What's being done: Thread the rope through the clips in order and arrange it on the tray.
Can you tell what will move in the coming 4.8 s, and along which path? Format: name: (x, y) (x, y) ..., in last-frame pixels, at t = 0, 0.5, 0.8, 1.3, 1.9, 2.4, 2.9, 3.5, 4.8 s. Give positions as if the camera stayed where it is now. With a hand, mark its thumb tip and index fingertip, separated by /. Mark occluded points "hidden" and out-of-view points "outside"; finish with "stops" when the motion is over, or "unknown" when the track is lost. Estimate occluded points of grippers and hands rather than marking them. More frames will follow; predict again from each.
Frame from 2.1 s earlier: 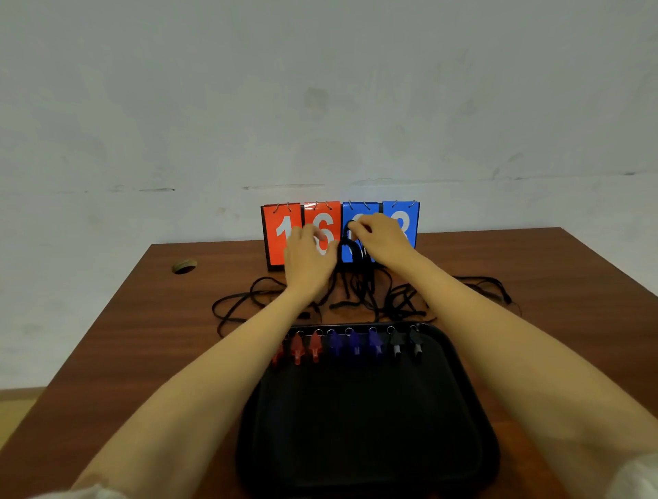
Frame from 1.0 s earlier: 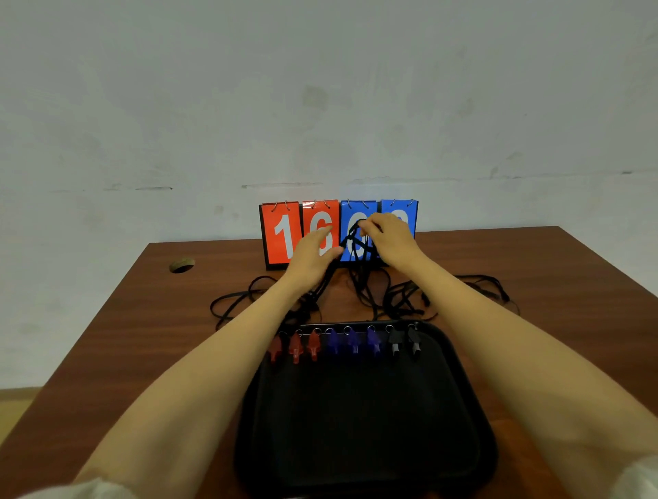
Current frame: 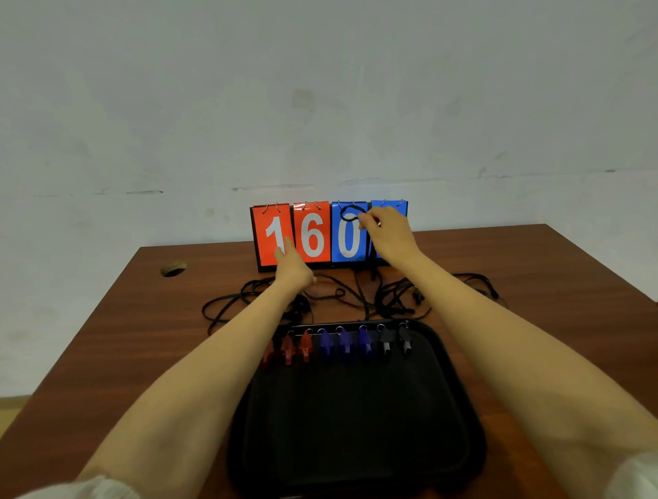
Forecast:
black lanyard rope: (334, 282) (339, 273) (343, 286) (317, 238) (358, 347) (357, 407) (347, 418) (351, 419) (349, 424)
black lanyard rope: hidden hidden hidden hidden (277, 310) (277, 310) (277, 310) (277, 310) (283, 276)
left hand: (316, 279)/(292, 242) (330, 247)/(329, 240) (292, 292)/(289, 273) (342, 219)/(340, 221) (270, 355)/(273, 368) (267, 406)/(277, 391) (286, 430)/(284, 399) (298, 425)/(295, 396) (277, 283)/(276, 262)
right hand: (363, 211)/(363, 231) (362, 242)/(359, 252) (397, 247)/(387, 239) (400, 192)/(394, 190) (479, 336)/(464, 342) (504, 396)/(487, 395) (465, 421)/(448, 400) (451, 416)/(438, 390) (322, 264)/(325, 266)

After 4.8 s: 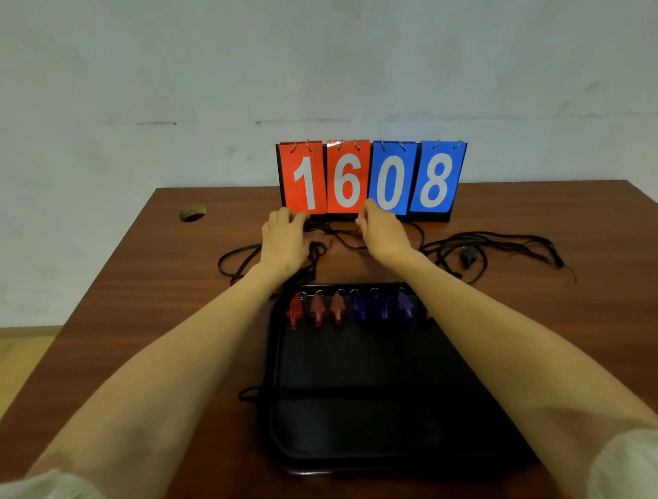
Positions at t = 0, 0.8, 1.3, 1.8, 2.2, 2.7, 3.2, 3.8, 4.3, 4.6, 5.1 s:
black lanyard rope: (314, 228) (347, 97) (374, 265) (389, 394) (392, 393) (385, 390) stops
left hand: (307, 236)/(306, 212) (276, 120)/(277, 132) (277, 271)/(291, 271) (283, 377)/(289, 376) (294, 384)/(299, 381) (292, 391)/(298, 376) (336, 397)/(336, 359) (297, 251)/(295, 247) (305, 255)/(300, 249) (295, 256)/(293, 251) (301, 238)/(308, 231)
right hand: (360, 216)/(362, 220) (550, 30)/(528, 41) (557, 254)/(539, 256) (536, 392)/(523, 396) (541, 395)/(528, 389) (516, 398)/(501, 387) (473, 390)/(463, 370) (360, 244)/(353, 239) (338, 240)/(334, 238) (348, 234)/(341, 231) (333, 244)/(325, 231)

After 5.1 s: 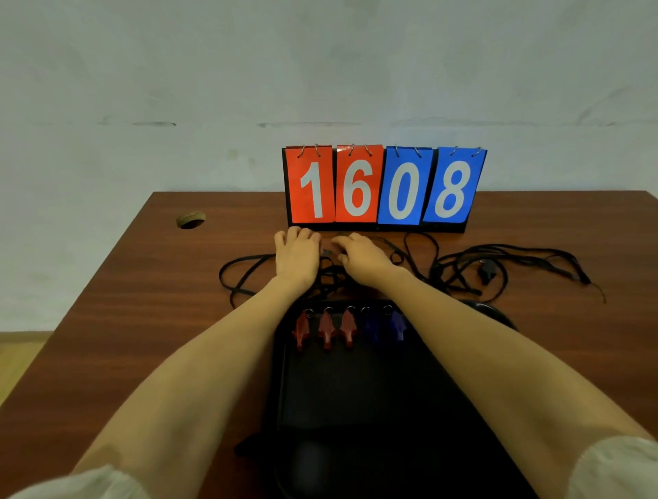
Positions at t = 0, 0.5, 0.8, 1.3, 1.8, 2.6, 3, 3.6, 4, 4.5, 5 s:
black lanyard rope: (252, 265) (306, 273) hidden hidden hidden outside (445, 482) (422, 441) (403, 424) stops
black lanyard rope: (395, 259) (395, 259) (395, 259) (395, 259) (395, 259) (395, 259) (395, 259) (395, 259) (395, 259) (395, 259) (355, 245)
left hand: (308, 248)/(315, 240) (296, 245)/(306, 251) (353, 190)/(331, 145) (342, 124)/(336, 145) (268, 278)/(296, 271) (296, 402)/(302, 392) (307, 408)/(310, 392) (311, 442)/(309, 407) (373, 431)/(362, 393) (303, 281)/(305, 275) (322, 271)/(326, 262)
right hand: (342, 254)/(333, 240) (375, 170)/(367, 182) (411, 114)/(397, 126) outside outside/(653, 257) (586, 424)/(572, 419) (588, 428)/(566, 413) (562, 453)/(535, 417) (502, 425)/(483, 390) (381, 278)/(376, 259) (360, 250)/(355, 239)

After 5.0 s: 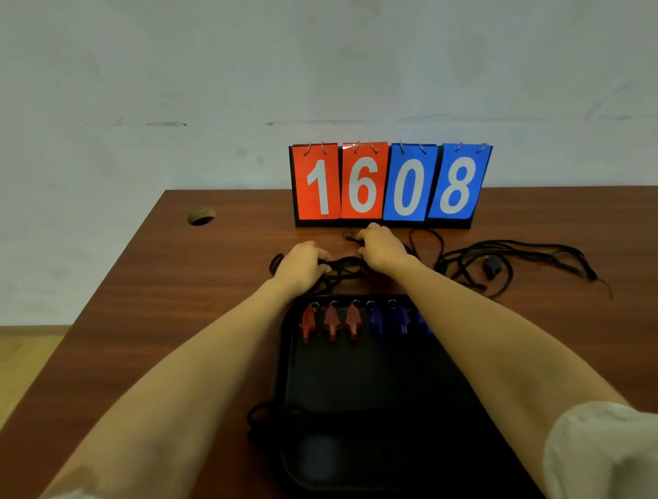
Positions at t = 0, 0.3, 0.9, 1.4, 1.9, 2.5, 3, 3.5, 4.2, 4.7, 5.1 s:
black lanyard rope: (360, 241) (375, 258) (421, 231) (386, 108) (425, 190) (415, 391) (408, 412) (414, 414) stops
black lanyard rope: (497, 246) (497, 246) (497, 246) (497, 246) (497, 246) (497, 246) (497, 246) (497, 246) (497, 246) (505, 247) (485, 257)
left hand: (327, 266)/(331, 258) (329, 239)/(323, 234) (410, 147)/(411, 153) (430, 49)/(418, 72) (304, 206)/(310, 200) (289, 394)/(292, 390) (300, 409)/(295, 396) (341, 440)/(334, 411) (418, 278)/(416, 271) (409, 277)/(421, 262) (453, 229)/(450, 199)
right hand: (365, 245)/(361, 235) (371, 234)/(367, 237) (420, 138)/(408, 136) outside outside (647, 412)/(611, 410) (610, 430)/(586, 423) (560, 450)/(533, 421) (470, 274)/(469, 272) (445, 261)/(450, 263) (458, 210)/(449, 216)

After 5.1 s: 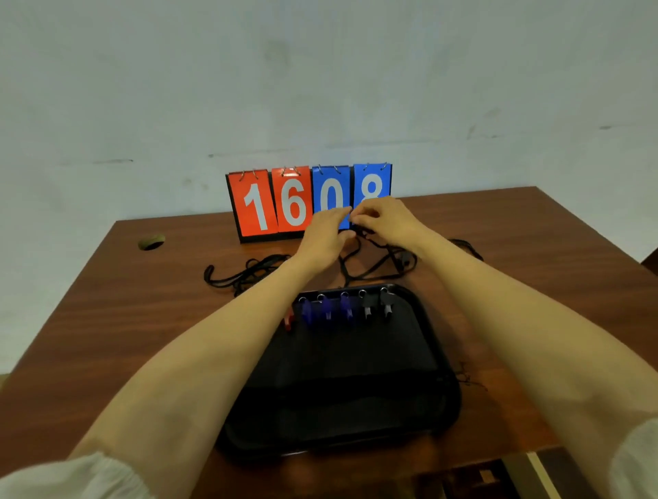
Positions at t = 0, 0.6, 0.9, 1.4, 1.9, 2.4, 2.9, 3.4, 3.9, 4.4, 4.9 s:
black lanyard rope: (386, 252) (363, 243) (349, 246) (301, 217) (269, 164) (250, 167) (274, 259) (327, 388) (334, 383) stops
left hand: (354, 232)/(352, 210) (372, 188)/(374, 186) (342, 181)/(351, 178) (290, 237)/(255, 203) (274, 138)/(283, 140) (226, 162)/(231, 163) (183, 278)/(196, 271) (203, 389)/(223, 381) (224, 398)/(227, 386) (273, 411)/(278, 382) (353, 281)/(350, 274)
right hand: (353, 217)/(350, 222) (382, 157)/(372, 167) (329, 271)/(331, 222) (358, 181)/(355, 183) (363, 151)/(361, 153) (390, 171)/(386, 166) (435, 230)/(432, 229) (466, 362)/(454, 364) (458, 375)/(448, 378) (421, 387)/(412, 371) (401, 267)/(402, 264)

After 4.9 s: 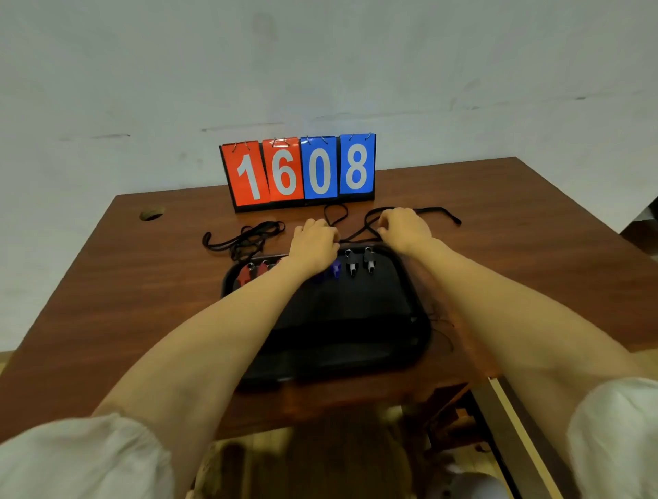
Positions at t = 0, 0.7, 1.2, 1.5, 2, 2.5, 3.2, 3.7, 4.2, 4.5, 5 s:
black lanyard rope: (385, 210) (395, 204) (371, 202) (323, 153) (316, 136) (317, 270) (320, 328) (322, 328) (329, 324) stops
left hand: (337, 238)/(335, 233) (338, 232)/(334, 221) (375, 159)/(375, 164) (336, 130)/(340, 147) (233, 142)/(237, 150) (213, 286)/(222, 274) (218, 332)/(227, 325) (248, 350)/(250, 332) (302, 311)/(301, 297) (308, 247)/(309, 244) (326, 233)/(324, 237)
right hand: (381, 225)/(383, 224) (382, 202)/(385, 200) (374, 151)/(374, 149) (424, 75)/(426, 80) (466, 103)/(468, 110) (448, 252)/(438, 252) (436, 312)/(430, 317) (420, 325)/(413, 316) (370, 292)/(365, 282) (352, 236)/(341, 234) (339, 235)/(341, 237)

